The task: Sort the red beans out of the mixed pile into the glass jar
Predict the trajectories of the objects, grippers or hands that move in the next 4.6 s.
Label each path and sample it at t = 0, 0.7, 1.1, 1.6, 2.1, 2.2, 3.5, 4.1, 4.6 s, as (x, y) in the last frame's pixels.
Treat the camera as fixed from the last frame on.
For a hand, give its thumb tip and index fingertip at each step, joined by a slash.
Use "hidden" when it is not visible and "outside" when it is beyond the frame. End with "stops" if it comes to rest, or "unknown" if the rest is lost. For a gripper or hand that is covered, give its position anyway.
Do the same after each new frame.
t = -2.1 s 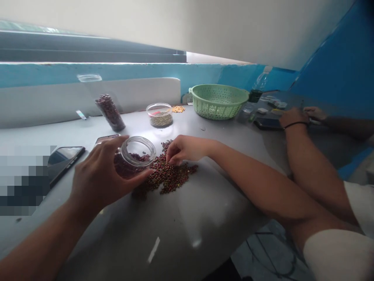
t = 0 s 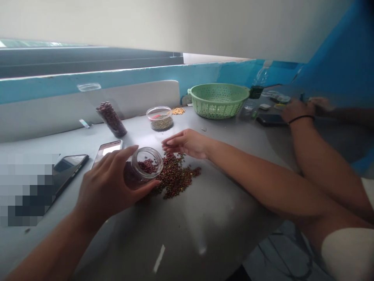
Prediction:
clear glass jar with red beans: (143, 167) (139, 174) (134, 164) (136, 164) (139, 167) (140, 166) (134, 160) (135, 160) (133, 162)
left hand: (154, 178)/(137, 148) (155, 182)/(135, 148) (151, 173)/(121, 143) (154, 176)/(126, 143) (155, 180)/(128, 144) (155, 180)/(128, 145) (148, 171)/(123, 141) (153, 175)/(127, 142) (147, 172)/(123, 142)
right hand: (166, 144)/(163, 144) (142, 178)/(138, 184) (184, 168)/(181, 166) (178, 165)/(178, 164) (174, 173)/(171, 174) (175, 173)/(172, 174) (172, 204)/(167, 199) (167, 183)/(164, 188) (164, 163)/(159, 163)

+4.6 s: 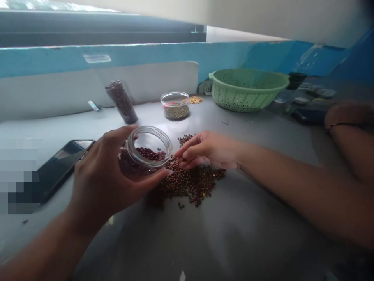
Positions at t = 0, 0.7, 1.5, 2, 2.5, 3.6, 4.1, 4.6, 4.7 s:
clear glass jar with red beans: (145, 153) (153, 156) (143, 148) (143, 171) (153, 190) (151, 162) stops
left hand: (162, 166)/(135, 127) (166, 172)/(145, 131) (163, 165)/(127, 123) (164, 187)/(131, 129) (170, 204)/(146, 144) (171, 180)/(142, 132) (167, 177)/(143, 131) (170, 181)/(144, 133) (169, 180)/(143, 134)
right hand: (182, 158)/(176, 157) (178, 147)/(175, 143) (193, 195)/(189, 193) (187, 195)/(184, 194) (182, 171)/(182, 173) (196, 203)/(192, 203) (197, 203)/(200, 209) (199, 200)/(198, 210) (199, 200)/(198, 209)

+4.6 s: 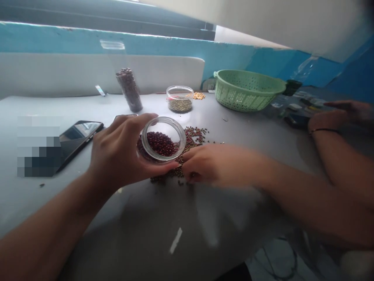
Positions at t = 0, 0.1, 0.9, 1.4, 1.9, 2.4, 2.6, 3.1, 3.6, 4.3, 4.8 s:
clear glass jar with red beans: (161, 142) (161, 142) (163, 141) (168, 149) (160, 138) (161, 139) (160, 139) (168, 144) (161, 138) stops
left hand: (173, 161)/(156, 116) (172, 161)/(156, 116) (176, 160)/(157, 117) (176, 165)/(165, 124) (171, 152)/(154, 111) (172, 152)/(154, 115) (173, 154)/(155, 116) (174, 159)/(164, 121) (172, 152)/(153, 114) stops
right hand: (197, 178)/(195, 186) (196, 178)/(195, 185) (196, 180)/(194, 184) (182, 148)/(170, 152) (201, 182)/(194, 178) (196, 179)/(196, 179) (190, 165)/(192, 164) (183, 135)/(184, 137) (203, 180)/(194, 176) (199, 166)/(191, 170) (203, 156)/(192, 167)

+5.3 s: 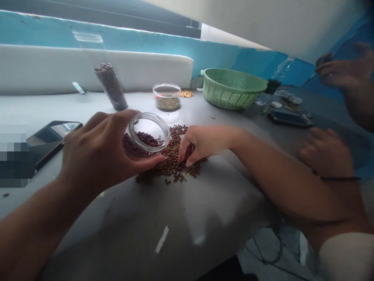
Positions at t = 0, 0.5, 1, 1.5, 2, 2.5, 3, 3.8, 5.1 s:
clear glass jar with red beans: (146, 138) (146, 137) (145, 138) (151, 140) (156, 139) (161, 144) (141, 134) stops
left hand: (160, 152)/(137, 115) (160, 153)/(136, 114) (160, 153)/(137, 115) (159, 152)/(145, 117) (168, 150)/(146, 113) (172, 155)/(152, 122) (159, 147)/(127, 110) (160, 149)/(132, 111) (157, 149)/(131, 112)
right hand: (188, 165)/(181, 164) (185, 171)/(182, 171) (174, 144)/(171, 142) (172, 101)/(170, 106) (164, 78)/(151, 99) (178, 96)/(147, 104) (192, 166)/(185, 166) (190, 162)/(189, 166) (181, 153)/(179, 154)

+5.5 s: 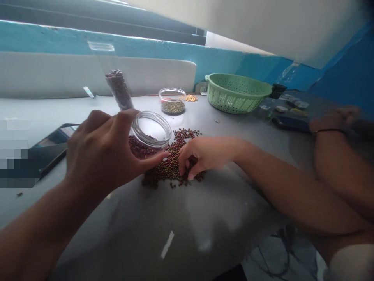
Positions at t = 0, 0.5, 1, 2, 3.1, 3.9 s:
clear glass jar with red beans: (150, 137) (151, 138) (164, 150) (151, 138) (152, 141) (162, 148)
left hand: (161, 148)/(139, 114) (163, 149)/(141, 115) (169, 160)/(160, 123) (163, 149)/(143, 113) (163, 150)/(147, 113) (168, 160)/(159, 120)
right hand: (190, 180)/(183, 177) (186, 180)/(186, 178) (175, 138)/(173, 139) (190, 168)/(187, 171) (188, 170)/(189, 171) (172, 136)/(167, 141)

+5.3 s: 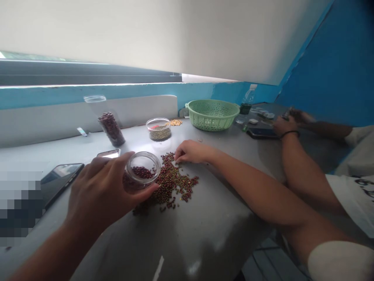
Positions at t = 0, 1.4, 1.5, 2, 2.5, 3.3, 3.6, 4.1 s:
right hand: (179, 162)/(176, 163) (181, 155)/(180, 156) (182, 155)/(180, 155) (181, 159)/(179, 158) (176, 152)/(180, 151) (181, 161)/(179, 160) (181, 161)/(181, 160) (180, 161)/(177, 161)

